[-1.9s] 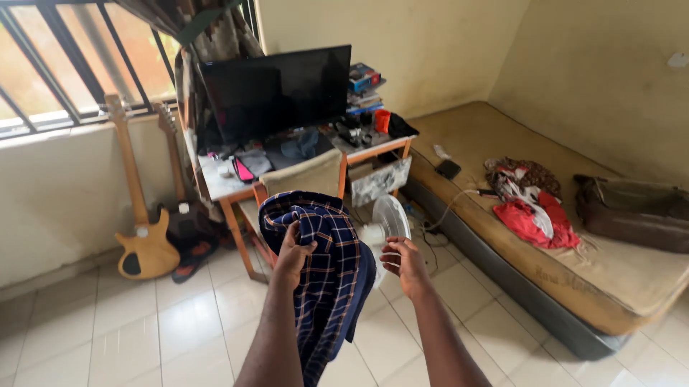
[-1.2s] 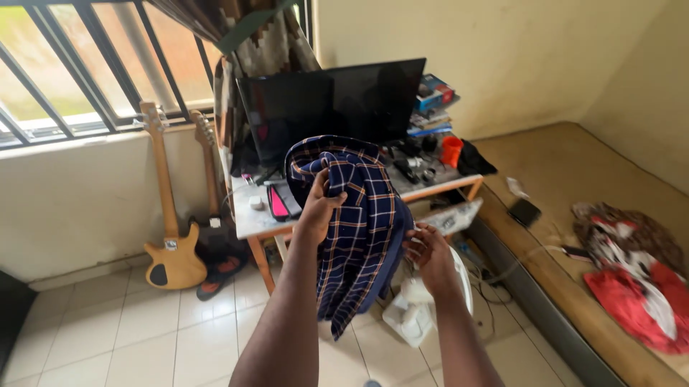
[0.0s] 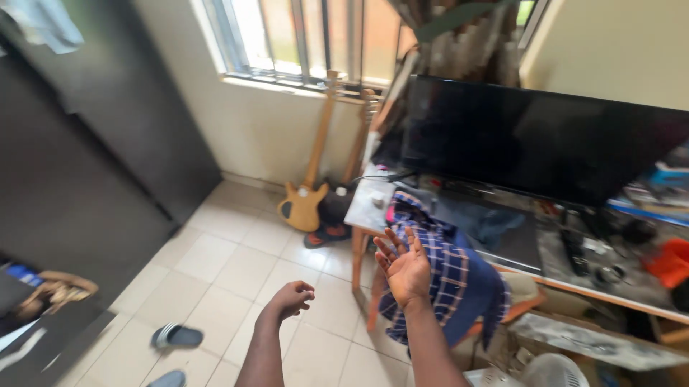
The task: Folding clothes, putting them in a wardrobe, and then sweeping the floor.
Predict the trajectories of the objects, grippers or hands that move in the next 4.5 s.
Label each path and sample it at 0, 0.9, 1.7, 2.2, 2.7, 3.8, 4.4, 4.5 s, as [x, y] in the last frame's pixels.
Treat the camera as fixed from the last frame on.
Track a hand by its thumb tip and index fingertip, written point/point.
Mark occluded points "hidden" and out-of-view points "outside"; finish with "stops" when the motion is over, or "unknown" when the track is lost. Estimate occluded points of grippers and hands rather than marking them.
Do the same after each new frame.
left hand: [313, 294]/[314, 293] outside outside outside unknown
right hand: [418, 239]/[406, 228] [37, 303]/[29, 304] outside outside unknown

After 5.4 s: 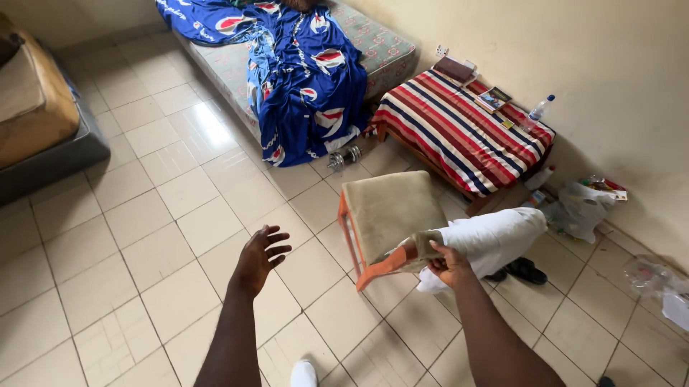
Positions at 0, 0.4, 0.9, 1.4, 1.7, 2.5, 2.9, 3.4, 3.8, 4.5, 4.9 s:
wooden padded chair with white cloth: [415, 228] [415, 269] [424, 304] [419, 336] [421, 342] [423, 355] [425, 350] [420, 356] outside outside outside
left hand: [264, 230]/[279, 230] [304, 289]/[318, 285] [313, 339]/[327, 329] [287, 363]/[304, 349] [313, 359]/[328, 344] [369, 386]/[355, 362] [403, 379]/[375, 355] [384, 375]/[355, 357] [325, 366]/[288, 348] outside outside
right hand: [432, 243]/[436, 249] [447, 292]/[452, 295] [456, 343]/[455, 341] [431, 371]/[435, 373] outside [526, 330]/[524, 315] [522, 323]/[518, 305] [522, 337]/[520, 316] outside/[483, 351] outside outside

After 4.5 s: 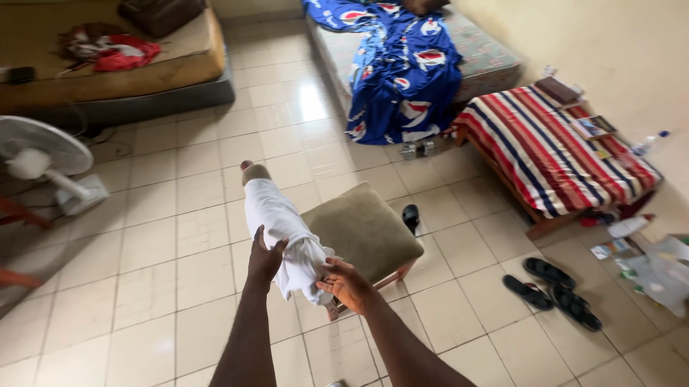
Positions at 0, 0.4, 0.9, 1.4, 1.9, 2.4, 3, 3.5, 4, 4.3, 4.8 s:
wooden padded chair with white cloth: [334, 239] [290, 237] stops
green broom with red grip: outside outside outside outside outside outside outside outside outside outside [630, 136]
left hand: [287, 239]/[261, 225] [299, 247]/[276, 238] [465, 267]/[445, 245] outside/[678, 345] outside outside outside outside/[661, 380] [550, 294]/[542, 294] [495, 270]/[489, 271] [479, 206]/[473, 209]
right hand: [327, 265]/[323, 259] [385, 293]/[382, 287] [579, 358]/[571, 353] outside outside outside outside outside outside outside outside

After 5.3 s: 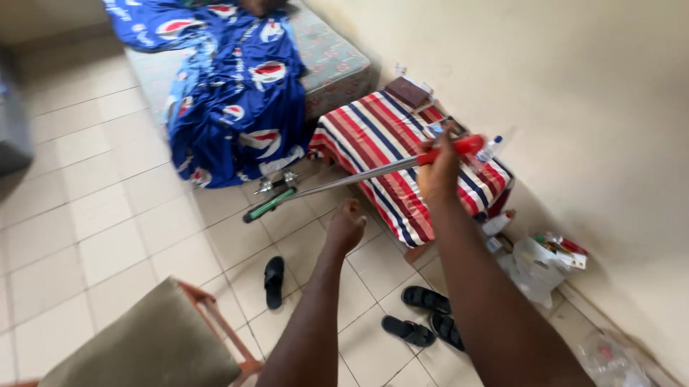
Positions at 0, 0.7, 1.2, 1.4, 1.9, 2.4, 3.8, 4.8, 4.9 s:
green broom with red grip: [361, 177] [330, 190] [315, 167] [300, 172] [342, 184] [338, 166] [380, 220] [327, 220] [321, 222]
left hand: [365, 217]/[355, 199] [381, 200]/[378, 187] [356, 170]/[358, 168] [334, 189]/[339, 184] [385, 192]/[390, 188] [374, 183]/[374, 176] [420, 249]/[417, 245] [371, 228]/[368, 226] [362, 237]/[356, 232]
right hand: [452, 125]/[439, 130] [415, 150]/[419, 161] [381, 118]/[383, 134] [355, 153]/[353, 167] [413, 133]/[415, 148] [386, 153]/[385, 169] [460, 209]/[452, 229] [402, 194]/[400, 216] [390, 207]/[389, 227]

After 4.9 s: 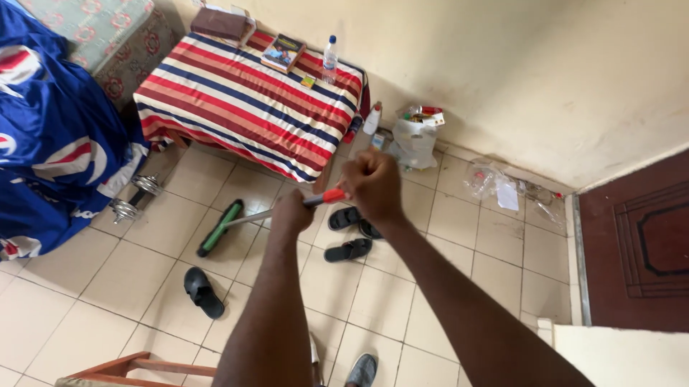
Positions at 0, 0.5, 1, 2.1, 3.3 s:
green broom with red grip: [269, 214] [330, 210] [279, 207] [402, 191] [390, 294]
left hand: [316, 205]/[307, 204] [376, 193]/[380, 189] [332, 188]/[327, 185] [397, 201]/[392, 193] [423, 285]/[430, 288]
right hand: [348, 165]/[359, 186] [436, 111]/[452, 126] [368, 99]/[378, 124] [460, 115]/[479, 138] [552, 264]/[573, 309]

